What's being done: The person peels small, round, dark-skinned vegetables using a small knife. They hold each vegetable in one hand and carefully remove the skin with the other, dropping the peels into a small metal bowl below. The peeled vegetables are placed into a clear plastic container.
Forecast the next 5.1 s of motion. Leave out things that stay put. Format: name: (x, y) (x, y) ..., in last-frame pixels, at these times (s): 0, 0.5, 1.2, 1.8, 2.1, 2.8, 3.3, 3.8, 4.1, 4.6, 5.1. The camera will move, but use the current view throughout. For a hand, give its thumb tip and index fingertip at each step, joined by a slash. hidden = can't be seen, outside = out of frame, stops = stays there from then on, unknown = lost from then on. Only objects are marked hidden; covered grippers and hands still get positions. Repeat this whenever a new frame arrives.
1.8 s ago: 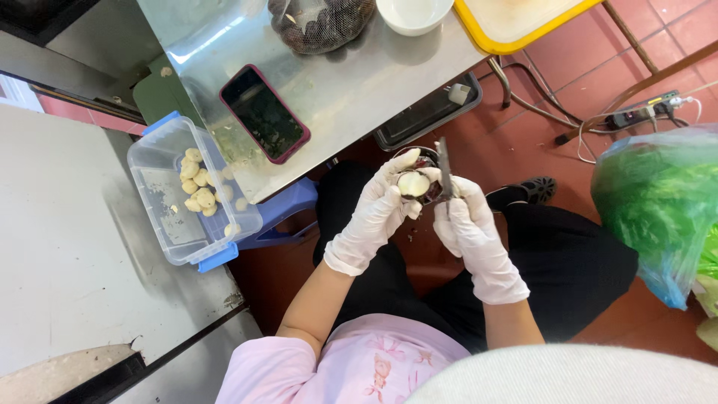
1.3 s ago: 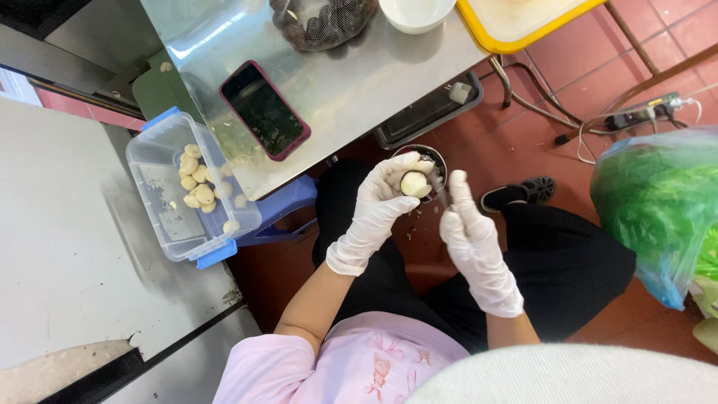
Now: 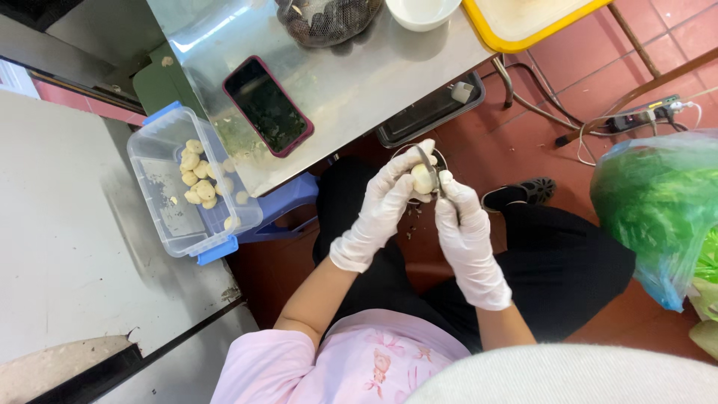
small paring knife: (435, 180) (430, 192) (432, 194) (441, 205) (439, 197) (452, 179) (438, 168) (440, 172) (430, 168) (443, 190) (441, 185)
water chestnut: (423, 178) (417, 187) (417, 186) (422, 186) (424, 189) (422, 164) (421, 157) (428, 166) (422, 165) (430, 168) (431, 173)
left hand: (414, 182)/(425, 152) (424, 206)/(423, 164) (426, 198)/(422, 160) (416, 196)/(428, 161) (421, 202)/(429, 170) (422, 172)/(428, 141) (423, 164)/(424, 136) (425, 173)/(432, 146) (434, 176)/(436, 139) (432, 180)/(432, 142) (434, 185)/(437, 156)
right hand: (439, 204)/(443, 181) (436, 206)/(439, 179) (439, 206)/(443, 175) (450, 217)/(453, 181) (447, 211)/(448, 177) (457, 196)/(452, 172) (442, 182)/(446, 150) (444, 191)/(445, 166) (444, 181)/(447, 168) (451, 205)/(461, 168) (448, 199)/(453, 178)

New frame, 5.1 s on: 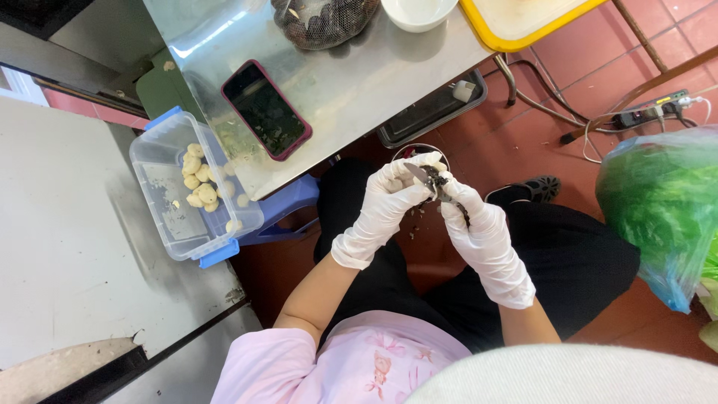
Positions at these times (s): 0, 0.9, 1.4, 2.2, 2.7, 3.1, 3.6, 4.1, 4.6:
small paring knife: (436, 190) (441, 198) (437, 193) (438, 195) (438, 190) (437, 183) (434, 192) (448, 172) (448, 176)
water chestnut: (426, 177) (425, 176) (423, 178) (422, 171) (427, 182) (432, 188) (427, 181) (433, 192) (421, 174)
left hand: (429, 189)/(432, 161) (427, 185)/(423, 152) (426, 190)/(422, 158) (415, 176)/(424, 147) (428, 189)/(432, 160) (432, 191)/(440, 164) (429, 186)/(434, 160) (429, 196)/(437, 169) (421, 186)/(422, 153)
right hand: (444, 204)/(448, 183) (447, 211)/(454, 173) (442, 205)/(448, 171) (452, 213)/(451, 183) (448, 205)/(449, 175) (449, 200)/(453, 174) (442, 206)/(447, 172) (452, 196)/(446, 175) (449, 192)/(451, 155)

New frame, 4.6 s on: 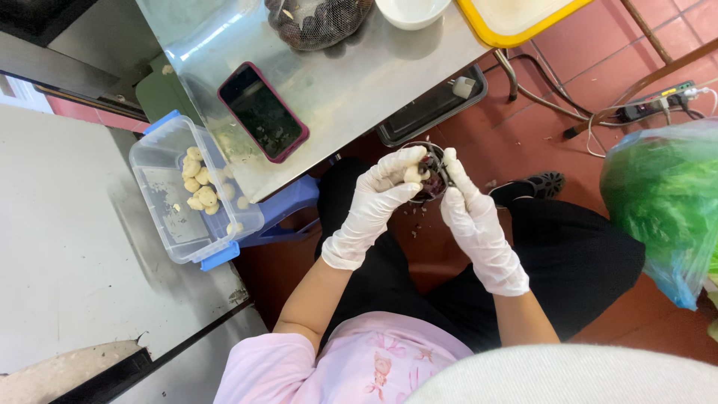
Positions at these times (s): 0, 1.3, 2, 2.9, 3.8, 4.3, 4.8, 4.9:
small paring knife: (444, 176) (435, 167) (428, 182) (430, 186) (426, 187) (434, 179) stops
right hand: (445, 193)/(448, 155) (442, 191)/(434, 175) (434, 193)/(438, 169) (435, 200)/(438, 170) (431, 200)/(438, 167) (438, 196)/(441, 167) stops

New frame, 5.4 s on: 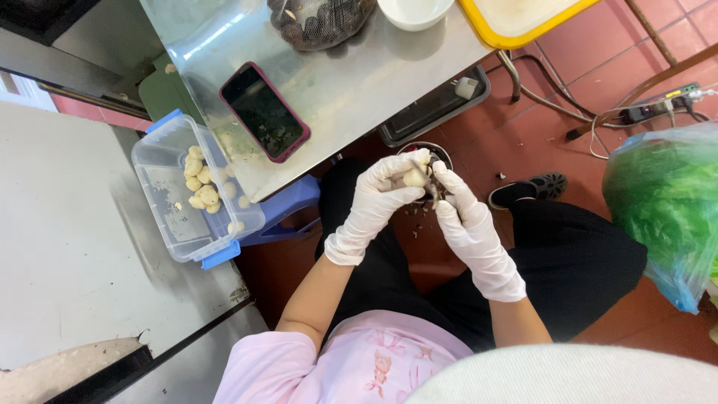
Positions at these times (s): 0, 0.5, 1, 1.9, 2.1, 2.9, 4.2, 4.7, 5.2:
small paring knife: (435, 192) (428, 185) (433, 185) (440, 180) (440, 186) (435, 169) (446, 217) (432, 230) (433, 229)
water chestnut: (415, 177) (415, 177) (419, 185) (222, 192) (171, 219) hidden hidden hidden hidden
water chestnut: hidden hidden hidden hidden hidden hidden (430, 191) (413, 210) (418, 218)
left hand: (419, 192)/(420, 155) (419, 195)/(417, 147) (415, 201)/(404, 123) (236, 207)/(225, 187) (178, 215)/(163, 200) outside (433, 216)/(438, 157) (425, 241)/(408, 189) (428, 248)/(415, 198)
right hand: (437, 201)/(438, 167) (436, 200)/(438, 167) (440, 206)/(436, 176) (434, 208)/(456, 165) (431, 209)/(452, 169) (432, 186)/(447, 154) (449, 239)/(463, 193) (441, 252)/(447, 209) (441, 248)/(446, 205)

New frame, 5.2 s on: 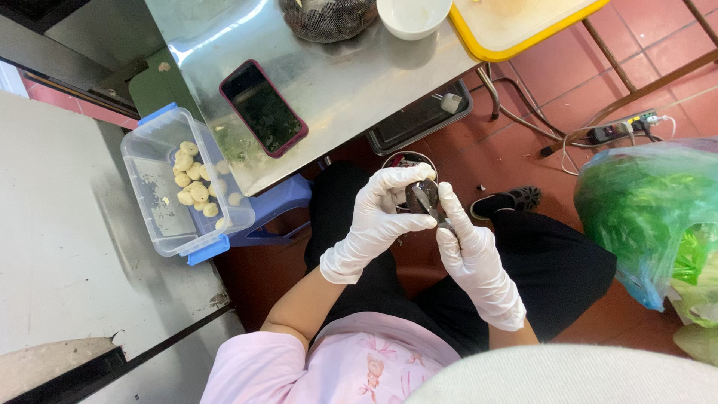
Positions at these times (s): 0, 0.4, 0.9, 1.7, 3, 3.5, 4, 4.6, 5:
small paring knife: (433, 211) (439, 200) (444, 178) (426, 193) (425, 183) (428, 187) (437, 185) (420, 195) (423, 189)
water chestnut: (422, 196) (427, 197) (427, 183) (412, 186) (411, 181) (416, 186) (412, 183) stops
left hand: (431, 225)/(420, 177) (435, 219)/(426, 178) (427, 203)/(428, 160) (418, 207)/(408, 167) (420, 199)/(403, 163) (415, 202)/(414, 165) (400, 186)/(423, 161) (416, 202)/(404, 152) (414, 203)/(408, 159)
right hand: (440, 230)/(447, 187) (443, 212)/(449, 185) (448, 204)/(445, 176) (432, 210)/(438, 178) (428, 202)/(437, 173) (433, 207)/(437, 182) (445, 213)/(441, 190) (425, 211)/(432, 174) (427, 204)/(431, 177)

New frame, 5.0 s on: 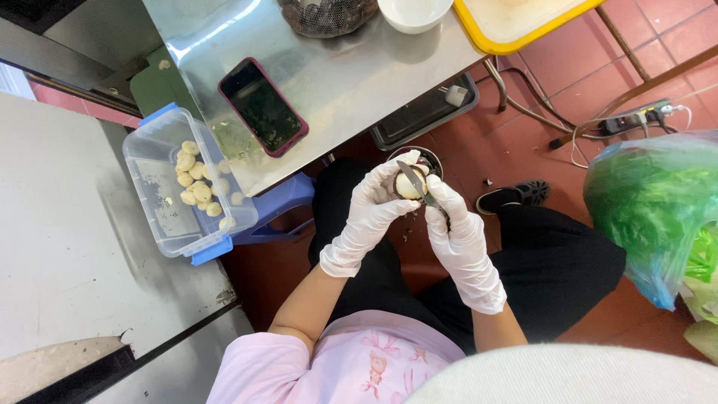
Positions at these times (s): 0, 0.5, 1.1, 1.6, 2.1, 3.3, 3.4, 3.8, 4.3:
small paring knife: (424, 192) (426, 193) (433, 172) (422, 185) (427, 186) (424, 197) (424, 195) (424, 185) (438, 185)

